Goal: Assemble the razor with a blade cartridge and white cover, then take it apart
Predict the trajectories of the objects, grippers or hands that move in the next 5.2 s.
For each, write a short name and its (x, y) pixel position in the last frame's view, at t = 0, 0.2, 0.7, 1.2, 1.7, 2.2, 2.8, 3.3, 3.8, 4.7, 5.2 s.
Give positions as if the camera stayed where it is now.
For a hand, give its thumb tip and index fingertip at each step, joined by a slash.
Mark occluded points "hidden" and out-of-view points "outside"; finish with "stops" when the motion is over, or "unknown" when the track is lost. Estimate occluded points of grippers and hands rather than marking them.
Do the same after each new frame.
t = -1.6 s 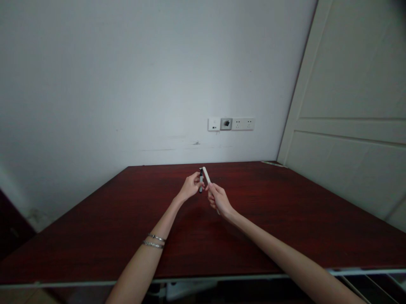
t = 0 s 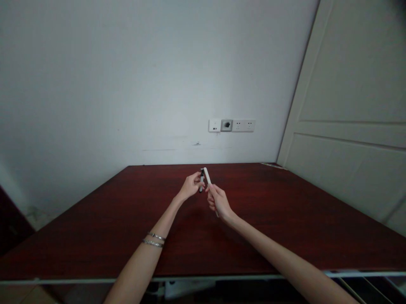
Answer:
white toothbrush: (211, 188) (212, 184) (210, 189) (209, 192) (219, 173) (218, 169) (220, 171) (221, 175) (220, 175) (222, 180) (220, 181)
right hand: (210, 182)/(208, 190) (210, 182)/(208, 189) (210, 184)/(208, 191) (209, 188)/(207, 196) (216, 172)/(217, 177) (217, 166)/(218, 171) (220, 169)/(220, 176) (222, 175)/(227, 182) (221, 174)/(221, 181) (222, 177)/(221, 183) (219, 179)/(219, 184)

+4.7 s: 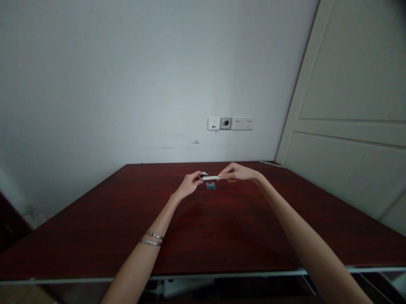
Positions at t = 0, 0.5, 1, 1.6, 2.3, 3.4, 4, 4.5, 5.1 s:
white toothbrush: (220, 177) (218, 179) (221, 165) (216, 172) (209, 176) (214, 180) (208, 183) stops
right hand: (220, 175)/(220, 181) (218, 176)/(217, 182) (219, 165)/(221, 173) (216, 170)/(213, 175) (211, 176)/(206, 169) (212, 177)/(210, 182) (208, 182)/(205, 188) stops

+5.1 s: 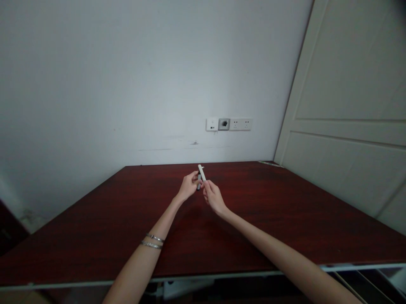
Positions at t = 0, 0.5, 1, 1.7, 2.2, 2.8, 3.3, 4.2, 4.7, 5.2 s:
white toothbrush: (206, 182) (211, 177) (216, 171) (221, 170) (219, 171) (220, 171) (217, 170) (216, 174) (219, 174) (219, 179)
right hand: (205, 182)/(202, 189) (212, 177)/(209, 178) (217, 172)/(215, 173) (220, 169)/(220, 173) (221, 172)/(213, 170) (221, 172)/(214, 170) (218, 171)/(211, 168) (217, 174)/(213, 173) (219, 175)/(216, 174) (221, 181)/(214, 176)

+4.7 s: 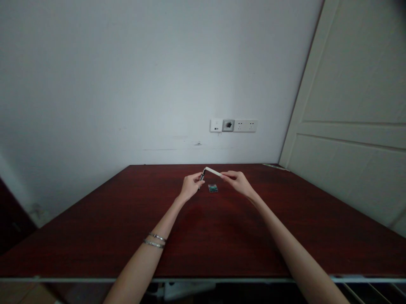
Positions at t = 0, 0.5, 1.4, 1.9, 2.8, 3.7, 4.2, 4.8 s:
white toothbrush: (222, 176) (222, 180) (220, 179) (213, 189) (214, 181) (212, 179) (212, 184) (208, 187)
right hand: (222, 176)/(219, 175) (225, 182)/(218, 178) (219, 179)/(215, 180) (211, 185)/(211, 190) (212, 177)/(210, 181) (210, 178)/(208, 183) (210, 181)/(208, 186) (206, 188)/(202, 189)

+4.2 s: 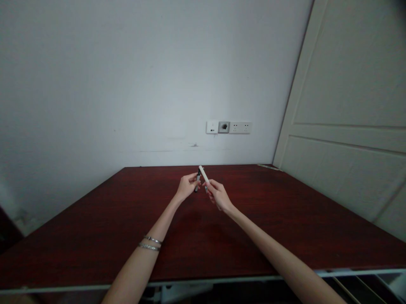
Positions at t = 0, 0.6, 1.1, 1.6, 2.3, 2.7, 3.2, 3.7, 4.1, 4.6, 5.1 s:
gray and black razor handle: (198, 179) (194, 177) (188, 172) (190, 174) (194, 176) (196, 178) stops
white toothbrush: (209, 185) (205, 189) (211, 185) (216, 181) (209, 201) stops
left hand: (201, 182)/(203, 175) (198, 178)/(197, 171) (193, 174)/(191, 169) (194, 175)/(193, 170) (198, 178)/(197, 172) (200, 180)/(200, 174) (200, 181)/(201, 175) stops

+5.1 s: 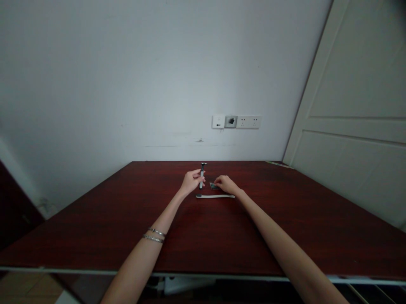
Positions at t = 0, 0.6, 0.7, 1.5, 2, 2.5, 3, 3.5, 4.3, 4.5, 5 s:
gray and black razor handle: (202, 176) (202, 175) (200, 174) (201, 173) (197, 172) (198, 172) (196, 173) (200, 182) (205, 185) stops
green and black blade cartridge: (213, 185) (213, 179) (212, 175) (206, 177) (205, 175) (205, 174) (209, 167) (209, 168) (207, 171) stops
left hand: (205, 178)/(206, 172) (205, 178)/(206, 173) (204, 176)/(204, 172) (205, 175)/(204, 170) (202, 173)/(200, 169) (202, 173)/(201, 169) (201, 174)/(197, 171) (205, 187)/(202, 181) (210, 188)/(206, 188) stops
right hand: (216, 184)/(214, 185) (216, 178)/(214, 179) (215, 175)/(214, 176) (209, 175)/(207, 177) (210, 178)/(208, 174) (210, 178)/(206, 176) (214, 167)/(212, 168) (214, 167)/(212, 168) (212, 170)/(210, 171) stops

